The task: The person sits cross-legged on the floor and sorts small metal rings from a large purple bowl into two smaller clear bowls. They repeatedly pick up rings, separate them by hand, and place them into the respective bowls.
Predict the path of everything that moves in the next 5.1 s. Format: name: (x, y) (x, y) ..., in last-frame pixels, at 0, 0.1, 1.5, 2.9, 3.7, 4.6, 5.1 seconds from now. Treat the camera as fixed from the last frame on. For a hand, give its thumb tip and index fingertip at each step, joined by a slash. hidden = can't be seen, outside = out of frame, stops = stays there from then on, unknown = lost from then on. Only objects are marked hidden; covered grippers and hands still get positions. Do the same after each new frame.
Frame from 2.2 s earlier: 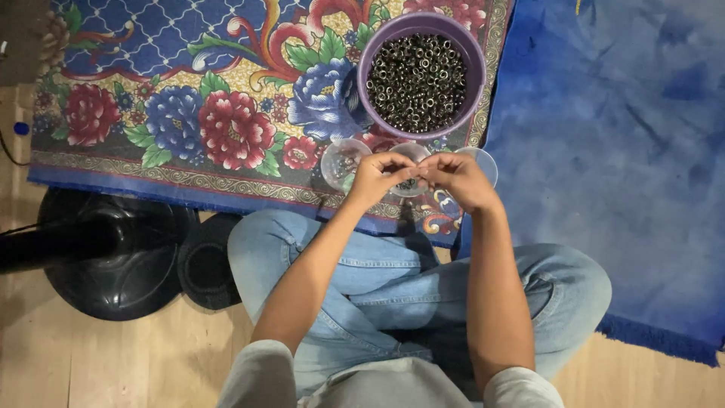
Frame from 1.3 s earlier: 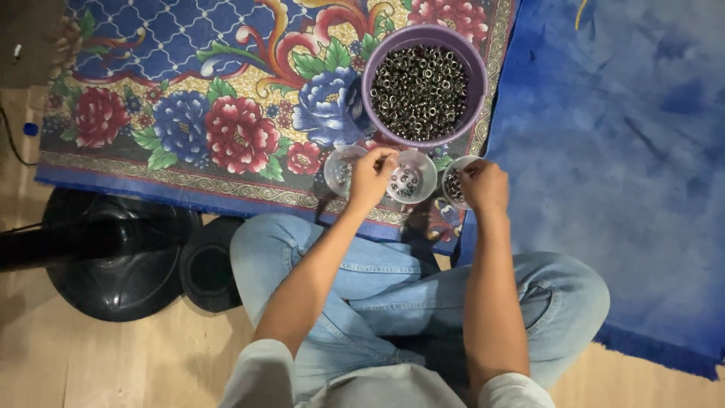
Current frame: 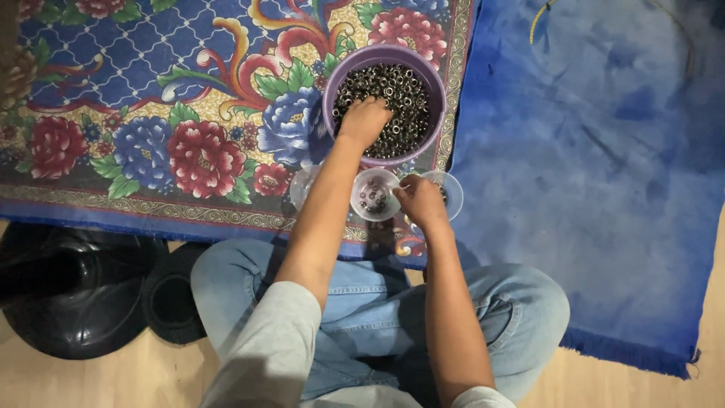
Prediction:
small metal ring: hidden hidden hidden hidden hidden (356, 176) (363, 196)
left hand: (383, 118)/(388, 123) (381, 121)/(386, 120) (362, 190)/(365, 181) (372, 136)/(376, 131) (375, 127)/(379, 124) (355, 183)/(361, 176) (360, 200)/(360, 185)
right hand: (395, 191)/(401, 186) (396, 191)/(402, 186) (372, 194)/(371, 180) (417, 192)/(423, 187) (414, 184)/(420, 179) (408, 184)/(410, 177) (366, 205)/(362, 194)

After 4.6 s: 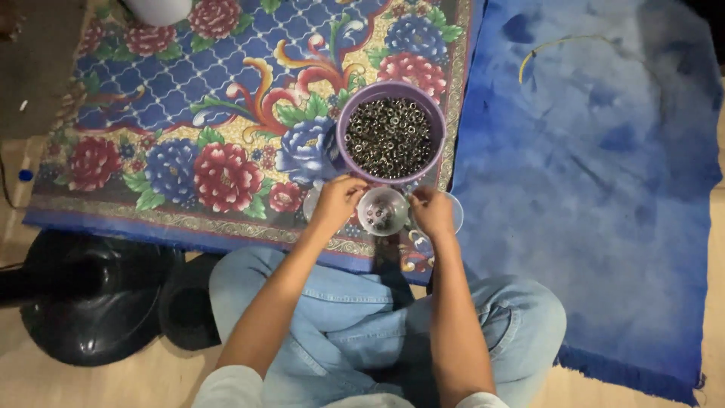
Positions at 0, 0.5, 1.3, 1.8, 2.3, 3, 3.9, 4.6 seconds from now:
small metal ring: (365, 188) (371, 206) (364, 205) (353, 206) (353, 205) (355, 204) hidden hidden
left hand: (364, 194)/(369, 188) (368, 211)/(368, 198) (368, 204)/(371, 198) stops
right hand: (411, 198)/(413, 192) (374, 213)/(370, 203) (383, 209)/(380, 202) (388, 206)/(386, 201) (400, 200)/(400, 195) (430, 211)/(431, 205) (402, 200)/(407, 190) (400, 201)/(403, 193)

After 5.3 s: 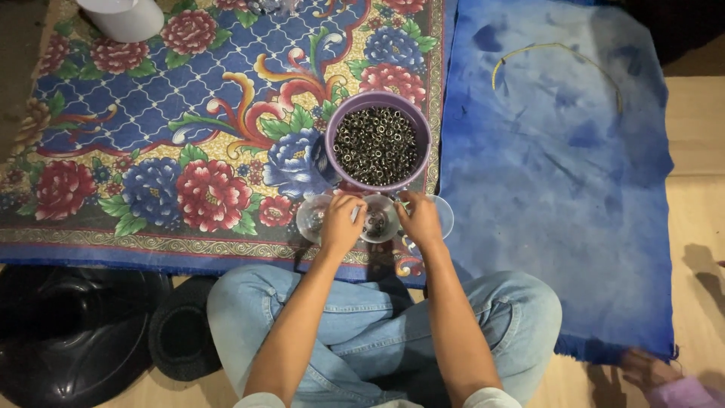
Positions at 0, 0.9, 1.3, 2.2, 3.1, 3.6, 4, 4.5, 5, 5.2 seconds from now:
small metal ring: hidden hidden hidden (418, 200) (398, 211) (379, 213) (379, 210) (380, 215) (379, 215) (388, 214)
left hand: (364, 208)/(365, 207) (371, 215)/(373, 212) (370, 212)/(372, 208) (372, 216)/(373, 212) (380, 212)/(382, 208) (375, 213)/(376, 208) (375, 212)/(380, 208) (375, 218)/(378, 212) stops
right hand: (395, 207)/(397, 200) (390, 150)/(392, 148) (377, 147)/(378, 142) (416, 204)/(416, 197) (395, 217)/(394, 207) (374, 219)/(370, 206) (377, 217)/(375, 205) (377, 219)/(372, 212) (380, 219)/(379, 213) (391, 211)/(390, 208)

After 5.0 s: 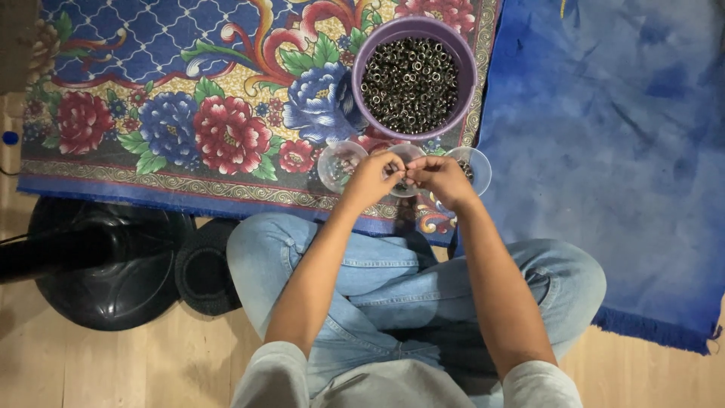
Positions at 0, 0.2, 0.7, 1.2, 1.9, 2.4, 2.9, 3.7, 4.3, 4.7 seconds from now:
small metal ring: hidden hidden hidden hidden hidden (397, 96) (403, 169) hidden hidden hidden
left hand: (402, 176)/(403, 171) (402, 172)/(402, 166) (399, 178)/(402, 174) (397, 127)/(397, 126) (407, 80)/(407, 75) (404, 102)/(405, 97) (400, 170)/(399, 164) (398, 165)/(399, 163) stops
right hand: (407, 175)/(407, 167) (421, 166)/(419, 163) (447, 165)/(445, 156) (453, 169)/(456, 166) (435, 163)/(439, 159) (437, 154)/(439, 149) (405, 175)/(401, 163) (462, 171)/(458, 171) (451, 84)/(451, 83) (439, 69)/(439, 64)

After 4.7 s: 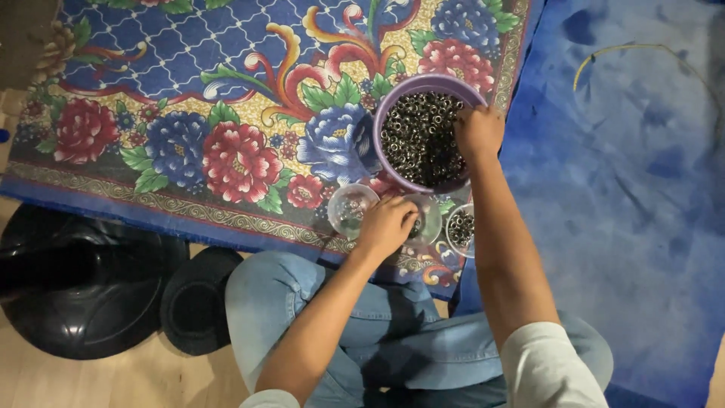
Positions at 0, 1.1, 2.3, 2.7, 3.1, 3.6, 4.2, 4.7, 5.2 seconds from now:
left hand: (415, 216)/(416, 213) (422, 218)/(423, 209) (419, 173)/(420, 172) (419, 155)/(418, 154) (422, 153)/(424, 153) (418, 168)/(424, 163) (412, 226)/(418, 223) (412, 227)/(419, 225) (430, 205)/(425, 203)
right hand: (460, 124)/(461, 120) (431, 221)/(428, 218) (472, 226)/(472, 223) (465, 224)/(466, 222) (459, 218)/(462, 217) (455, 216)/(459, 213) (426, 225)/(422, 231) (423, 221)/(420, 223) (465, 218)/(474, 221)

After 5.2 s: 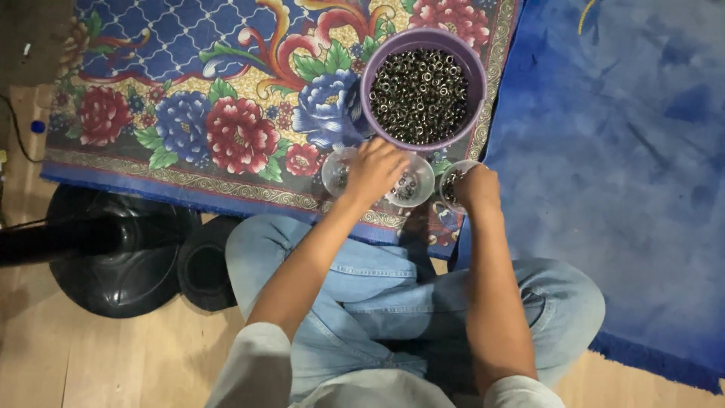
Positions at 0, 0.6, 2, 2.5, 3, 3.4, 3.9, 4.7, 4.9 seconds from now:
small metal ring: hidden hidden (399, 159) (413, 170) (388, 168) (383, 165) (404, 173) stops
left hand: (410, 163)/(406, 162) (417, 110)/(417, 108) (399, 166)/(398, 158) (410, 178)/(413, 168) (406, 166)/(410, 159) (400, 162)/(403, 156) (406, 175)/(409, 171) (402, 177)/(406, 170) (400, 176)/(406, 167)
right hand: (459, 180)/(469, 183) (442, 170)/(449, 165) (419, 165)/(419, 158) (418, 170)/(415, 169) (441, 171)/(440, 165) (458, 182)/(456, 182) (428, 134)/(424, 127) (406, 102)/(408, 99) (407, 103)/(412, 99)

